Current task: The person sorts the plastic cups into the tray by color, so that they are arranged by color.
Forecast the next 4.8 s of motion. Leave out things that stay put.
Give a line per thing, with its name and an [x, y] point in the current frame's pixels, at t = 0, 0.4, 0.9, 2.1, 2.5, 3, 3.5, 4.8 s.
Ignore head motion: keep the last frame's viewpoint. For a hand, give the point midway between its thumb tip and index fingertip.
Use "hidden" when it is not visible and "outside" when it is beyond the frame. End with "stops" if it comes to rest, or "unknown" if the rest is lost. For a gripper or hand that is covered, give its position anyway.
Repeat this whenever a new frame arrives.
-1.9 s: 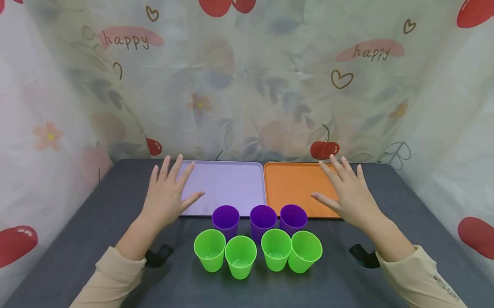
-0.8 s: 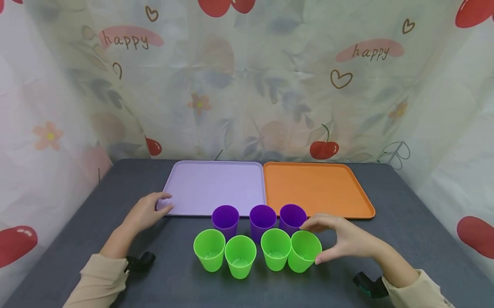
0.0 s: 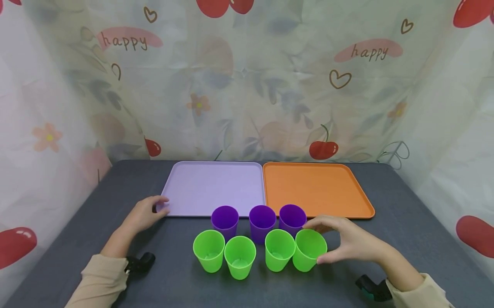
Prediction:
green plastic cup: [309, 250] [313, 245] [316, 232] [287, 189] [274, 183] [261, 180] [244, 178] [192, 191]
right hand: [307, 240] [312, 236] [317, 223] [289, 182] [276, 175] [262, 173] [244, 172] [191, 182]

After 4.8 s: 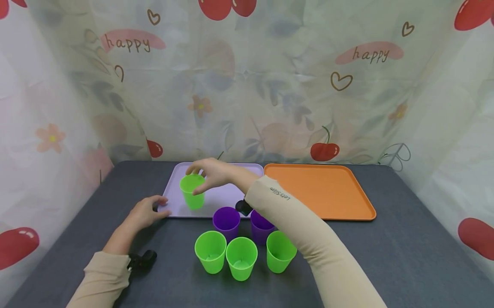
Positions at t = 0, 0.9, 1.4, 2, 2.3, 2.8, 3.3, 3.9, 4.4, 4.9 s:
green plastic cup: [194, 192] [183, 198] stops
right hand: [193, 183] [183, 191] [182, 187] [208, 177] [229, 179] [267, 195] [280, 225] [280, 242] [279, 243] [282, 239]

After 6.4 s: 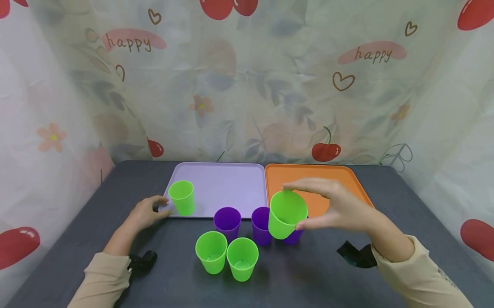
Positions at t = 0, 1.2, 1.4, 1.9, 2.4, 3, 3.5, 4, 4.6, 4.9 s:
green plastic cup: [286, 214] [273, 181] [267, 179] [254, 179] [245, 179] [236, 183] [228, 187] [219, 190] [210, 195] [208, 198]
right hand: [288, 207] [275, 173] [267, 170] [254, 170] [245, 170] [236, 175] [227, 179] [218, 181] [210, 186] [208, 189]

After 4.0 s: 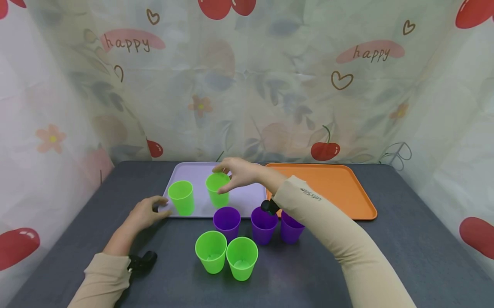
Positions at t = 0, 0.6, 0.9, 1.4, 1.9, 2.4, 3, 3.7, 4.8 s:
green plastic cup: [218, 190] [209, 195] stops
right hand: [217, 181] [209, 186] [207, 189] [207, 189] [209, 182] [217, 182] [238, 195] [247, 221] [241, 249]

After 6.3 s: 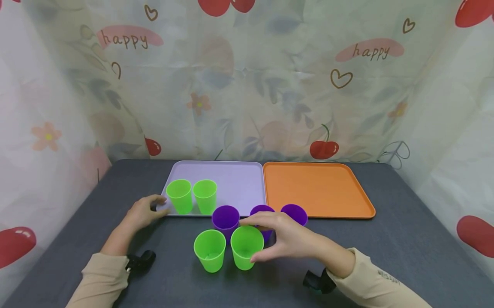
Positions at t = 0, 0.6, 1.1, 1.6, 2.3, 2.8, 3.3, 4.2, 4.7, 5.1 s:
green plastic cup: [246, 247] [248, 236] [248, 225] [250, 212] [250, 196] [249, 186] [244, 182] [238, 181] [235, 185] [233, 190]
right hand: [246, 238] [248, 228] [248, 218] [250, 204] [250, 187] [249, 177] [244, 172] [237, 171] [233, 175] [231, 181]

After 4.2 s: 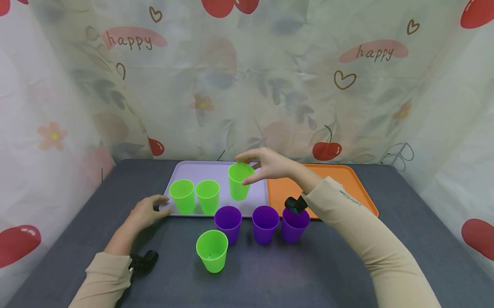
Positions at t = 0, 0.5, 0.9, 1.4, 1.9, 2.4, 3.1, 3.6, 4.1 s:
green plastic cup: [241, 181] [238, 185] [236, 190] [233, 194] stops
right hand: [240, 171] [236, 176] [234, 181] [232, 186] [231, 187] [229, 174] [234, 192] [228, 219] [220, 234]

